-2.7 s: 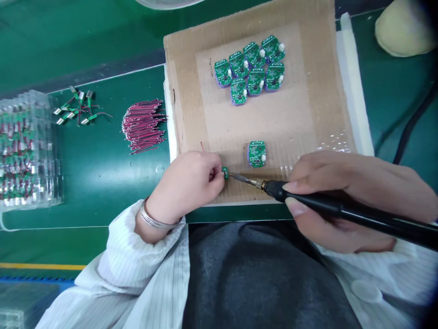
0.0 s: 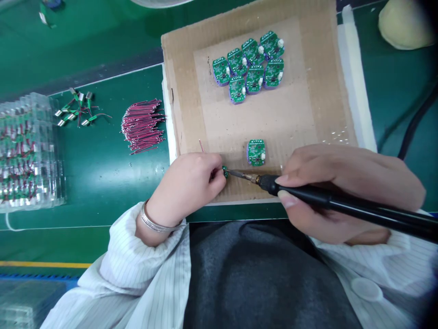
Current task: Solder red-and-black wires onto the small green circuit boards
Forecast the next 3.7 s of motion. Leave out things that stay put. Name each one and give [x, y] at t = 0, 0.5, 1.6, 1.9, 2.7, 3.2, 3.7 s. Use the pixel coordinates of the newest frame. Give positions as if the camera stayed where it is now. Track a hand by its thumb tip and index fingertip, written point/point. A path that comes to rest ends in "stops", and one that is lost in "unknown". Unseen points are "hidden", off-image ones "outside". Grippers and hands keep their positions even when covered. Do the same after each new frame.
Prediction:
black soldering iron: [328, 201] [328, 201] [394, 187] [378, 179] [348, 163] [286, 171] [293, 174]
small green circuit board: [224, 171] [224, 170] [201, 172] outside outside stops
small green circuit board: [256, 153] [256, 153] [256, 153] [256, 153] [256, 153] [256, 153] [241, 163]
left hand: [218, 172]/[215, 182] [217, 172]/[212, 181] [194, 162]/[188, 178] [96, 3]/[110, 23] [140, 151]/[145, 153] [138, 150]/[144, 154] [217, 175]/[220, 179]
right hand: [286, 189]/[284, 187] [287, 191]/[283, 192] [332, 184]/[361, 167] unknown

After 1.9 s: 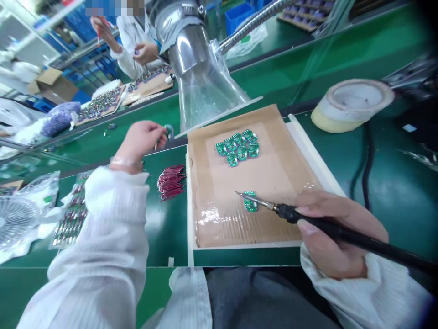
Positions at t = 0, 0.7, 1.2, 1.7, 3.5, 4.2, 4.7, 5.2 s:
black soldering iron: [303, 221] [293, 211] [271, 217] [271, 218] hidden [295, 232] [292, 235] [292, 236]
small green circuit board: [168, 133] [156, 127] stops
small green circuit board: [250, 202] [250, 202] [250, 201] [237, 209] stops
left hand: [164, 134]/[167, 139] [169, 199]/[171, 200] [167, 198]/[170, 201] [222, 219]/[224, 222] [230, 215]/[231, 222] stops

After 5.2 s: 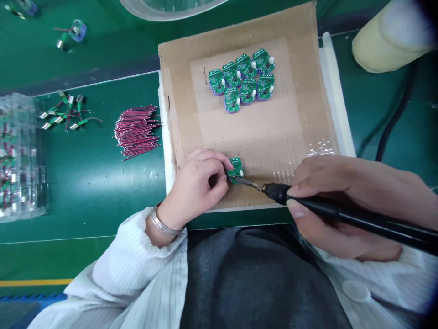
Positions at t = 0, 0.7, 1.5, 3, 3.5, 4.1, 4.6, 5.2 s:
black soldering iron: [332, 208] [331, 211] hidden [260, 186] [316, 171] [333, 157] [340, 160] [349, 165]
small green circuit board: [235, 169] [235, 169] [235, 170] [226, 181] [230, 179] [230, 179] [230, 179] hidden
short red wire: hidden hidden hidden [213, 159] [211, 149] stops
small connector with red-and-black wires: hidden hidden hidden [57, 118] [228, 160] [257, 164] [261, 162] [265, 167]
left hand: [223, 177]/[224, 186] [223, 177]/[224, 185] [223, 177]/[224, 185] [71, 124]/[66, 125] [218, 163]/[218, 173] [251, 169]/[251, 174] [258, 170]/[259, 174] [263, 165]/[261, 174]

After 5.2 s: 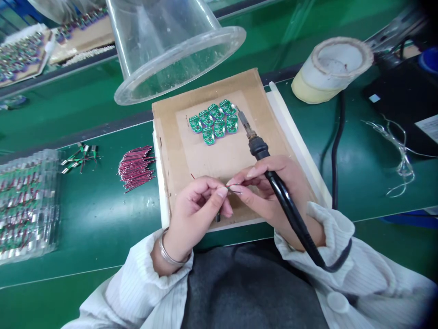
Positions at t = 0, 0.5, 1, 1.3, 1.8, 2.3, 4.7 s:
black soldering iron: [276, 185] [274, 186] [273, 187] [272, 188] [246, 206] [274, 204] hidden
small connector with red-and-black wires: [227, 190] [226, 188] [226, 188] [226, 187] [191, 194] hidden hidden
left hand: [226, 189]/[227, 195] [224, 193]/[225, 194] [225, 194]/[224, 197] [224, 193]/[223, 197] [191, 194]/[192, 200] [210, 205]/[210, 210] [207, 203]/[207, 210]
right hand: [233, 191]/[251, 177] [234, 189]/[247, 180] [233, 189]/[245, 183] [231, 190]/[243, 185] [225, 202]/[220, 197] [244, 192]/[233, 183] unknown

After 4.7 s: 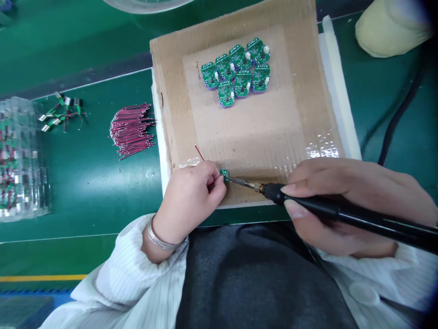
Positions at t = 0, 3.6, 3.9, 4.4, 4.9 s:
black soldering iron: hidden hidden hidden [337, 204] [338, 183]

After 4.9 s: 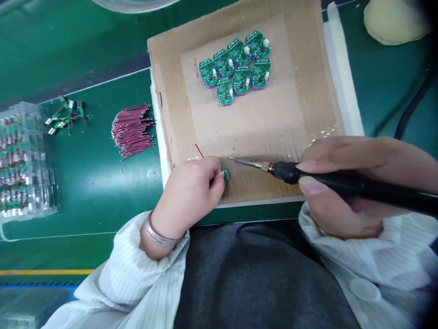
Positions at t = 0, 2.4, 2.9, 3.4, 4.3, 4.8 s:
black soldering iron: [339, 182] hidden [314, 184] [264, 179] [232, 184] [226, 187]
small green circuit board: [225, 91] [215, 173] [215, 172] [239, 161] hidden hidden
small green circuit board: [208, 73] [208, 73] [189, 143] [197, 174] stops
left hand: [217, 175]/[215, 185] [219, 167]/[216, 141] [192, 161]/[192, 150] [190, 180]/[188, 175] [176, 179]/[181, 182] [186, 183]/[187, 187]

